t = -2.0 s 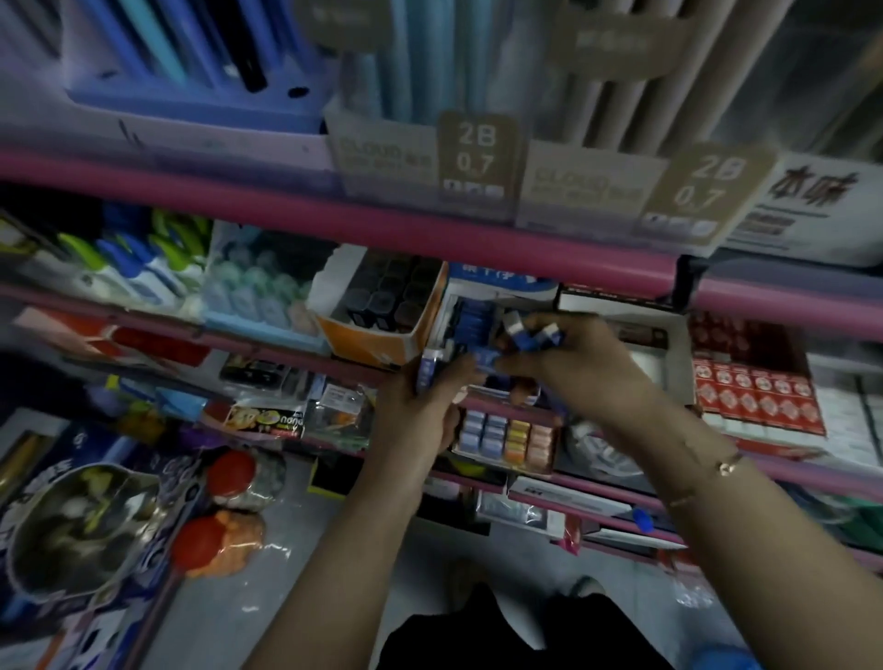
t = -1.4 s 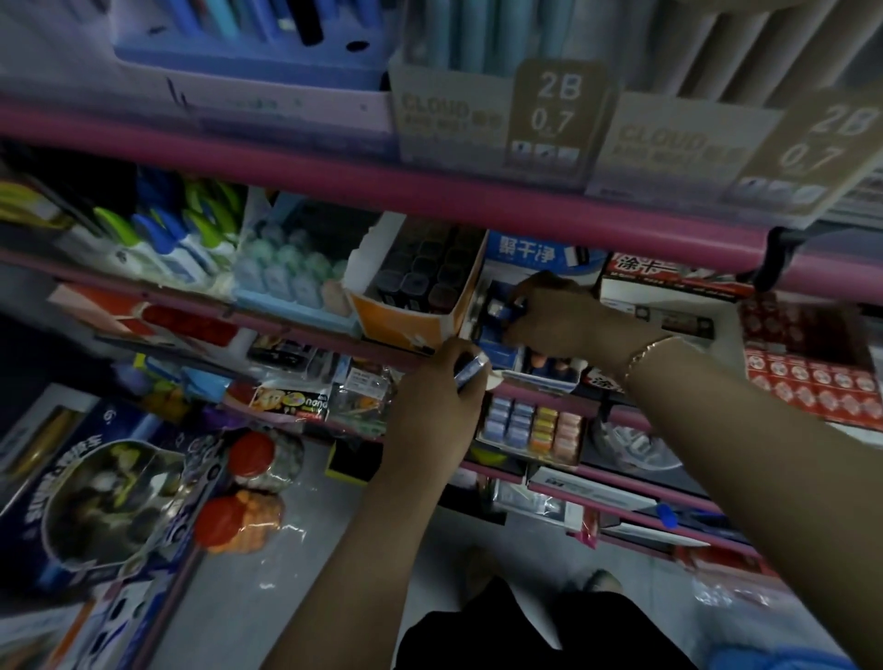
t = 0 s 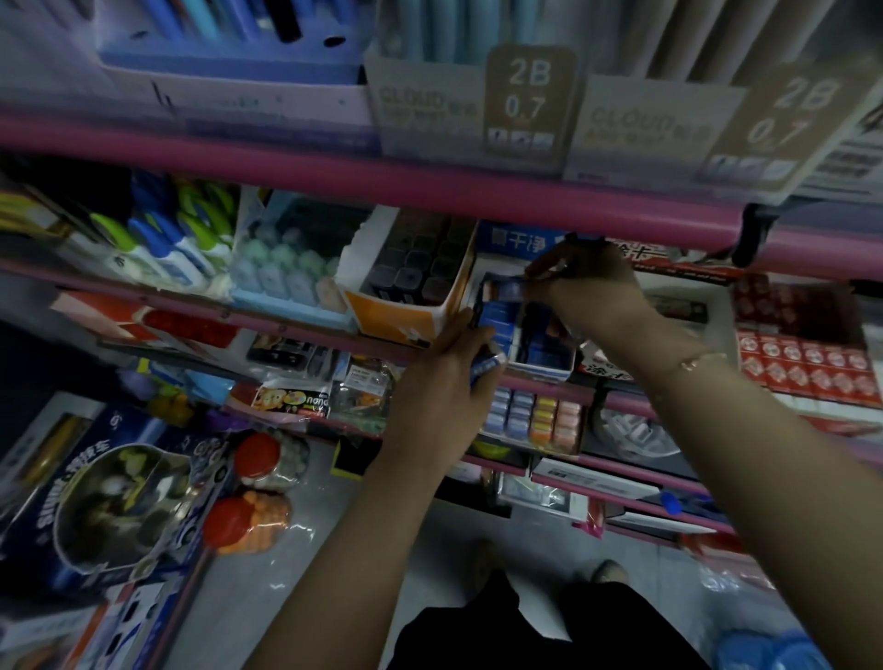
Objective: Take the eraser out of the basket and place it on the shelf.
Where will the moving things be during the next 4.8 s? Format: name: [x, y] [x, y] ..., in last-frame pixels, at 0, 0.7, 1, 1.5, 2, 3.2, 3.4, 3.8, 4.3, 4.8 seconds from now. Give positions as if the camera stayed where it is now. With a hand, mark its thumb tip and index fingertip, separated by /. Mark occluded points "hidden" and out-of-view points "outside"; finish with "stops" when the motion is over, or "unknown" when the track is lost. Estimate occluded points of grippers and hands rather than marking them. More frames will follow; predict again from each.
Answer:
blue-sleeved eraser: [487, 365] [484, 357] [490, 351] [484, 355] [488, 362] [474, 322] [486, 326] [486, 326] [491, 355] [489, 359]
blue-sleeved eraser: hidden hidden [561, 341] [533, 364] [507, 283] hidden hidden hidden hidden hidden
blue-sleeved eraser: hidden hidden hidden hidden hidden [556, 325] [555, 329] [546, 316] [532, 267] hidden
left hand: [503, 362]/[500, 331] [496, 351]/[495, 347] [545, 334]/[537, 356] [545, 377]/[520, 376] [506, 352]/[496, 354] [529, 310]/[524, 316] [537, 329]/[540, 340] [536, 333]/[532, 343] [523, 351]/[491, 320] [522, 349]/[491, 321]
right hand: [518, 285]/[527, 279] [511, 282]/[517, 296] [537, 286]/[522, 279] [536, 368]/[530, 379] [511, 274]/[524, 270] [559, 291]/[543, 269] [566, 293]/[555, 277] [562, 320]/[559, 323] [547, 271]/[546, 265] [531, 278]/[520, 271]

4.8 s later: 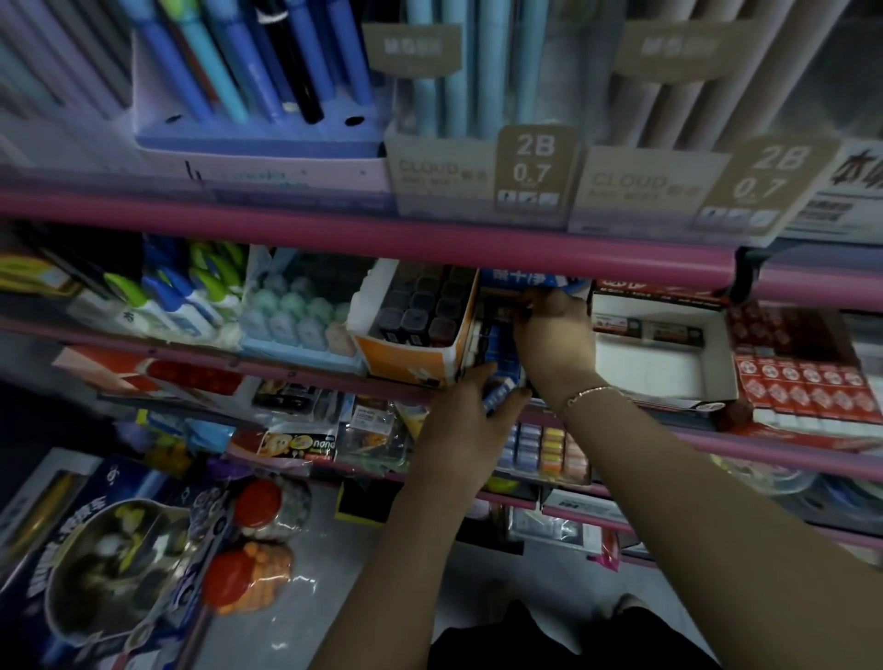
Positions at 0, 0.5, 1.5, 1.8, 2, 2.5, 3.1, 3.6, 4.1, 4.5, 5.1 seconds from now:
blue-sleeved eraser: [498, 394] [478, 376] [510, 432] [531, 355] [524, 356] [528, 365] [533, 375] [563, 369] [549, 368] [557, 320] hidden
blue-sleeved eraser: hidden hidden [568, 390] [548, 387] [561, 379] [555, 338] hidden hidden hidden hidden hidden
left hand: [530, 383]/[497, 356] [498, 372]/[508, 393] [549, 390]/[560, 412] [544, 372]/[543, 380] [547, 368]/[529, 387] [533, 378]/[528, 363] [522, 350]/[535, 322] [567, 384]/[581, 385] [517, 351]/[533, 355] [553, 377]/[537, 331] [527, 379]/[529, 328]
right hand: [532, 313]/[521, 306] [535, 320]/[520, 305] [589, 395]/[590, 329] [556, 367]/[570, 331] [545, 394]/[550, 371] [560, 342]/[540, 333] [568, 369]/[562, 353] [575, 368]/[581, 351] [577, 376]/[570, 360] [591, 314]/[586, 312] [586, 341]/[587, 335]

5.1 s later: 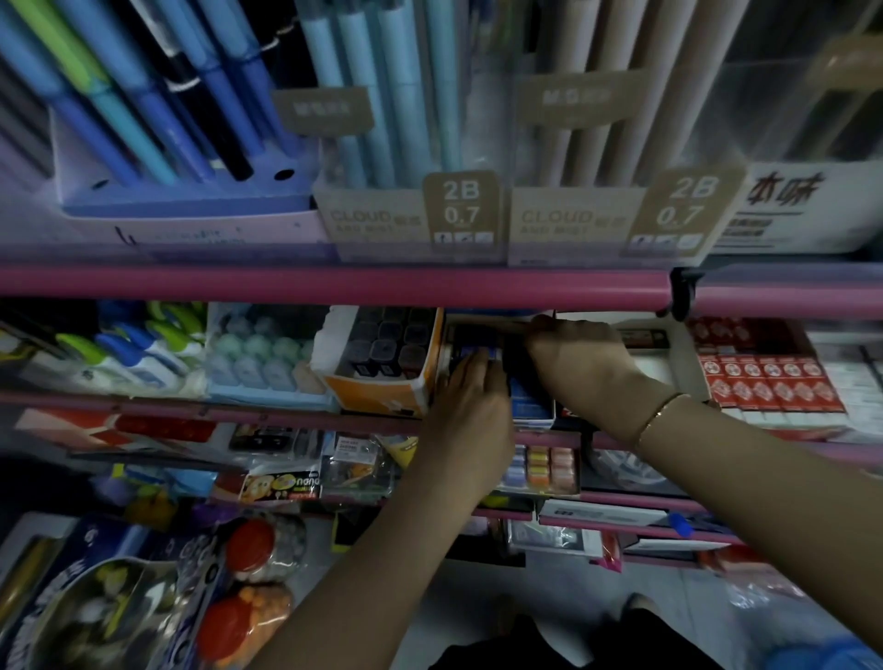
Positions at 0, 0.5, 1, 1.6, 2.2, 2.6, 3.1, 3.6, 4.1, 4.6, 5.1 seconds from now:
left hand: [501, 400]/[498, 348] [469, 367]/[478, 347] [500, 436]/[480, 330] [500, 412]/[482, 343] outside outside outside outside outside outside outside
right hand: [555, 355]/[555, 350] [506, 393]/[514, 357] [501, 427]/[525, 355] [530, 436]/[543, 379] outside outside outside outside outside outside outside

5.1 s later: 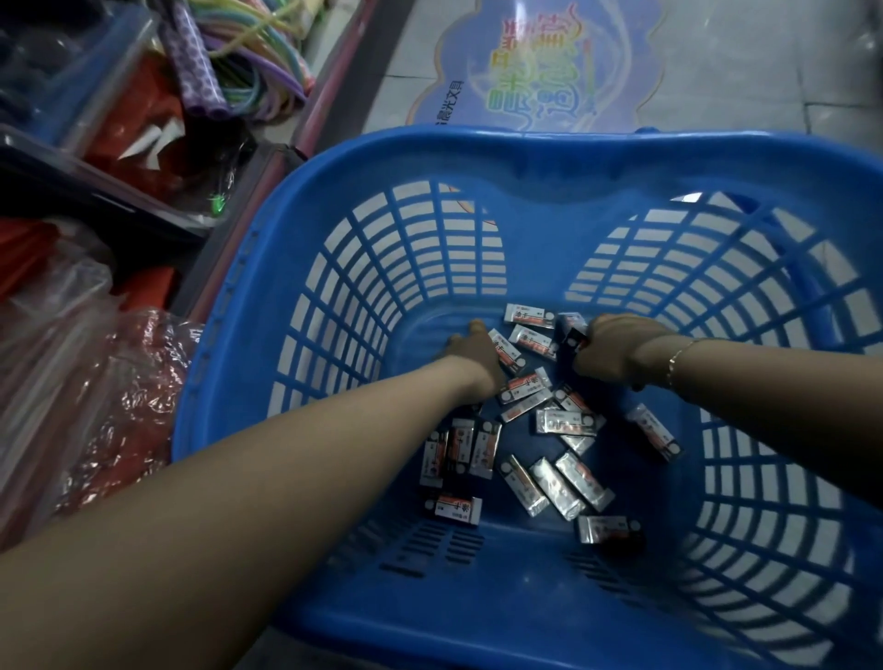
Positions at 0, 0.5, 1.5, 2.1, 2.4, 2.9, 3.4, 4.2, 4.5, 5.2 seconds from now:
bunch of red-and-white erasers: hidden [471, 358] [247, 253] hidden hidden hidden hidden hidden hidden hidden
bunch of red-and-white erasers: [577, 340] [610, 318] hidden hidden hidden hidden hidden hidden hidden hidden
left hand: [490, 370]/[470, 316] [472, 310]/[449, 316] [255, 134]/[302, 158] unknown
right hand: [577, 352]/[597, 356] [607, 337]/[629, 340] unknown

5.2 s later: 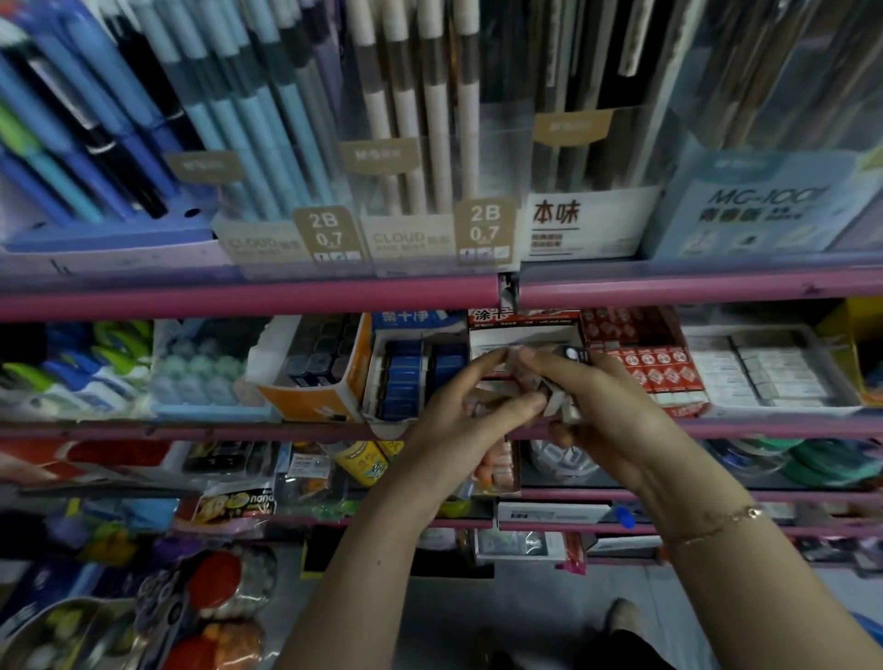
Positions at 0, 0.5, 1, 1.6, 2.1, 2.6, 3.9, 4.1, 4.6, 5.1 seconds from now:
bunch of red-and-white erasers: [491, 395] [445, 391] [498, 358] [480, 363] [463, 369] [474, 413] [471, 379] [475, 379] [463, 381] [509, 382]
bunch of red-and-white erasers: [557, 384] [571, 386] [569, 342] [565, 355] [561, 367] [531, 399] [516, 380] [506, 379] [563, 361] [542, 370]
left hand: [542, 393]/[525, 348] [489, 366]/[470, 387] [505, 350]/[494, 354] [484, 363]/[491, 366] [504, 353]/[505, 365] [530, 406]/[521, 401] [484, 385]/[485, 359] [484, 381]/[485, 356] [508, 366]/[508, 374] [518, 366]/[525, 383]
right hand: [517, 353]/[510, 366] [518, 392]/[518, 369] [550, 362]/[551, 334] [544, 358]/[530, 336] [534, 357]/[524, 352] [506, 380]/[467, 363] [512, 393]/[502, 368] [504, 396]/[496, 371] [553, 333]/[541, 331] [549, 366]/[548, 343]

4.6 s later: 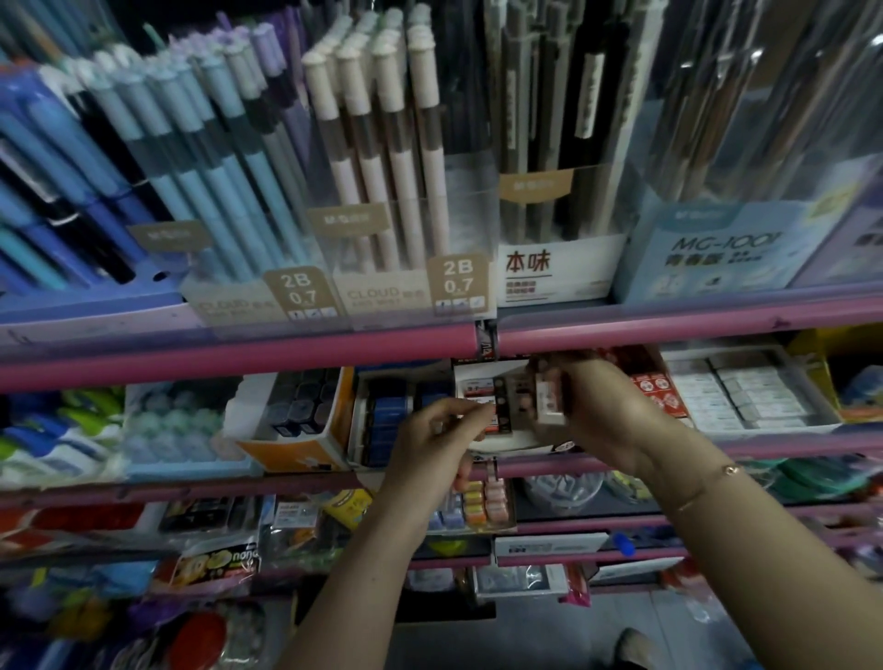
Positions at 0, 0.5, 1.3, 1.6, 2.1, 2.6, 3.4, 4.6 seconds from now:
bunch of red-and-white erasers: [448, 424] [495, 423] hidden hidden [449, 427] [464, 428] [488, 428] [505, 416]
bunch of red-and-white erasers: [548, 397] [528, 409] [532, 399] [529, 404] [525, 406] [520, 408] [574, 390] [555, 411]
left hand: [493, 406]/[493, 414] [503, 406]/[511, 423] [467, 415]/[470, 407] [486, 405]/[486, 408] [450, 384]/[458, 361] [421, 378]/[449, 393] [487, 404]/[493, 403] [492, 435]/[501, 446]
right hand: [535, 369]/[524, 368] [534, 404]/[532, 380] [551, 416]/[541, 403] [532, 414]/[528, 398] [458, 441]/[455, 427] [525, 430]/[496, 386] [572, 411]/[549, 379] [558, 422]/[536, 397]

